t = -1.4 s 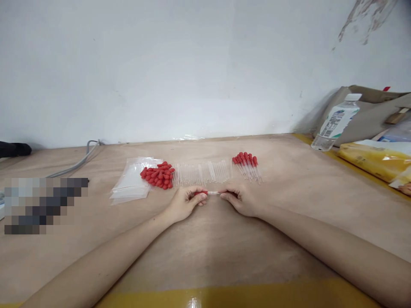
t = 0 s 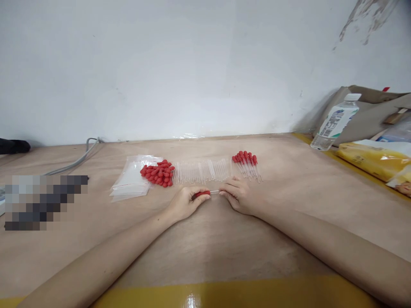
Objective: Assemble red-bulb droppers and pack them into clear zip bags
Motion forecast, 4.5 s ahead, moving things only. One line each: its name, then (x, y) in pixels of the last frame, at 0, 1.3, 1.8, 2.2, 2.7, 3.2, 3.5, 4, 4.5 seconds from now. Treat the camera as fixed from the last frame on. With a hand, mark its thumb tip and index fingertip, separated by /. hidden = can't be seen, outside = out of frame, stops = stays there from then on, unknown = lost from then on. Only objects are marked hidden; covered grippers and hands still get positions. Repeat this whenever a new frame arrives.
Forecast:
red rubber bulb: (203, 194) (220, 178) (236, 157) hidden hidden hidden hidden hidden hidden
clear dropper tube: (216, 192) (233, 177) hidden hidden hidden hidden hidden hidden hidden
red rubber bulb: hidden hidden hidden hidden hidden hidden hidden (159, 161) (198, 189)
left hand: (210, 195)/(212, 195) (205, 198)/(209, 185) (206, 199)/(213, 192) (205, 204)/(214, 192) (206, 203)/(214, 192) (196, 185)/(194, 189) (161, 157)/(161, 153) (163, 160)/(161, 158) (192, 186)/(197, 184)
right hand: (222, 190)/(219, 193) (236, 177)/(236, 181) (238, 161)/(237, 164) (237, 166)/(238, 169) (238, 173)/(239, 178) unknown

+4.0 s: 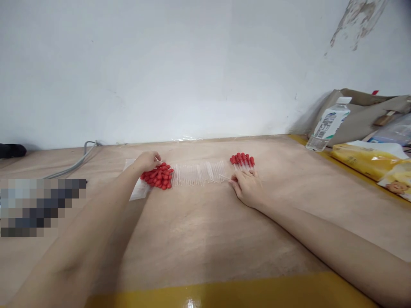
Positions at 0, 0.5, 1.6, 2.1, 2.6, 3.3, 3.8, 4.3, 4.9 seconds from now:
red rubber bulb: (158, 163) (196, 191) (203, 197) (202, 191) (201, 192) (203, 196) stops
clear dropper tube: (227, 179) (225, 179) (218, 188) (215, 191) (212, 194) stops
left hand: (161, 163)/(160, 161) (191, 188)/(196, 187) (203, 197)/(207, 196) (205, 194)/(206, 191) (204, 194)/(207, 195) (205, 196)/(207, 198) (208, 200)/(209, 200) (206, 197)/(207, 192) (206, 199)/(208, 188)
right hand: (232, 180)/(234, 183) (231, 181)/(227, 179) (226, 189)/(222, 189) (221, 194)/(218, 193) (219, 198)/(217, 200) (226, 189)/(220, 193) (221, 195)/(219, 198) (222, 193)/(221, 192) (219, 194)/(217, 198)

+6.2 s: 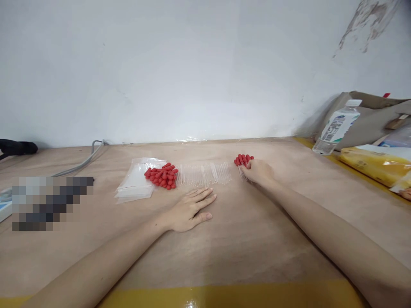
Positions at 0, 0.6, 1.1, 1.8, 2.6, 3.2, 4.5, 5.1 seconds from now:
red rubber bulb: hidden hidden hidden (168, 154) (198, 188) (201, 192) (202, 199) (203, 197)
clear dropper tube: hidden (227, 172) (222, 179) (222, 187) (217, 189) (215, 193) stops
left hand: (211, 217)/(218, 196) (211, 217)/(218, 195) (178, 168)/(178, 167) (171, 154)/(169, 155) (204, 191)/(203, 188) (207, 194)/(207, 192) (211, 202)/(211, 188) (211, 201)/(212, 189)
right hand: (244, 167)/(249, 176) (232, 171)/(233, 171) (230, 182)/(224, 180) (230, 191)/(228, 191) (227, 193)/(223, 191) (223, 197)/(216, 196) (222, 197)/(222, 201) (220, 195)/(223, 201)

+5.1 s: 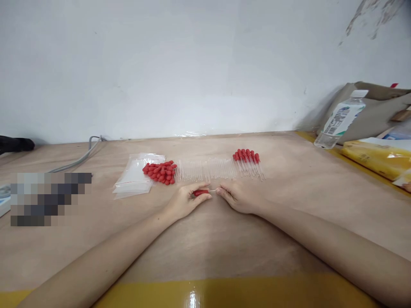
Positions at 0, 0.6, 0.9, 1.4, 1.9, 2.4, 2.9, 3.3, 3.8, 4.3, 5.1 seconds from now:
red rubber bulb: (202, 192) (204, 193) (204, 194) (204, 191) (256, 148) (251, 154) hidden hidden hidden hidden hidden
clear dropper tube: (214, 191) (216, 193) (216, 193) (216, 190) (261, 160) (255, 165) hidden hidden hidden hidden hidden
red rubber bulb: hidden hidden hidden hidden hidden hidden hidden hidden hidden (167, 160) (199, 184)
clear dropper tube: hidden hidden hidden hidden hidden hidden hidden (228, 168) (228, 175) (226, 178) (215, 182)
left hand: (210, 197)/(211, 184) (211, 197)/(212, 193) (210, 198)/(212, 193) (209, 194)/(209, 186) (209, 196)/(215, 193) (209, 196)/(215, 192) (209, 196)/(215, 193) (208, 196)/(215, 193) (171, 160)/(173, 154) (168, 157)/(169, 161) (204, 186)/(197, 185)
right hand: (219, 190)/(222, 196) (221, 192)/(220, 196) (220, 192)/(220, 197) (221, 189)/(223, 193) (258, 156)/(261, 162) (250, 161)/(252, 163) (234, 163)/(236, 164) (231, 164)/(233, 165) (234, 179)/(235, 179) (233, 182)/(232, 180) (222, 188)/(220, 187)

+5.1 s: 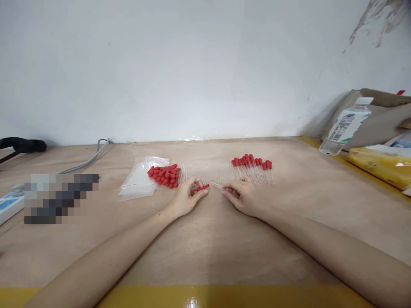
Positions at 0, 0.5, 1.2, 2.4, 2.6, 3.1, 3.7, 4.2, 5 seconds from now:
red rubber bulb: (203, 187) (205, 188) (206, 194) (208, 198) (208, 197) (256, 153) (257, 161) hidden hidden
clear dropper tube: (218, 187) (217, 191) (218, 194) (220, 197) (219, 196) (263, 163) (263, 171) hidden hidden
left hand: (207, 190)/(201, 189) (210, 191)/(210, 191) (211, 195)/(212, 196) (215, 200)/(216, 199) (215, 199)/(216, 198) (211, 199)/(215, 197) stops
right hand: (225, 192)/(223, 191) (223, 196)/(222, 197) (225, 194)/(224, 197) (222, 197)/(224, 203) (222, 196)/(223, 202) (261, 161)/(265, 168) (260, 165)/(264, 171) (238, 164)/(242, 171) (249, 160)/(253, 166)

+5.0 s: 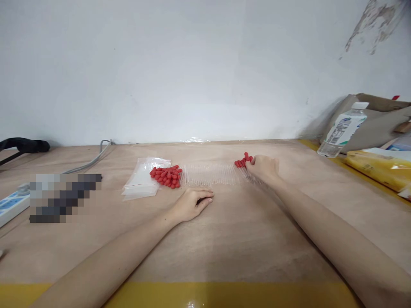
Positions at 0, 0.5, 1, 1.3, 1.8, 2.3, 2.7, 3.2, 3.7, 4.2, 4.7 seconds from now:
red rubber bulb: hidden hidden hidden hidden (174, 169) (207, 184) (209, 189) (209, 187) (210, 187) (208, 187) (211, 195)
clear dropper tube: hidden hidden (231, 173) (224, 176) (222, 187) (223, 185) (221, 188) (218, 193) (221, 187) (219, 191) (221, 194)
left hand: (211, 199)/(218, 196) (212, 199)/(217, 197) (212, 199)/(218, 196) (188, 174)/(186, 173) (176, 172)/(177, 171) (206, 186)/(207, 183) (212, 192)/(207, 191) (211, 188)/(214, 186) (209, 186)/(214, 187) (212, 189)/(214, 189) (215, 196)/(216, 199)
right hand: (249, 161)/(253, 168) (250, 162)/(253, 166) (237, 171)/(238, 174) (230, 177)/(231, 179) (229, 191)/(224, 188) (232, 188)/(228, 188) (229, 192)/(226, 191) (226, 194)/(223, 194) (228, 190)/(225, 190) (223, 196)/(224, 198) (229, 192)/(225, 195)

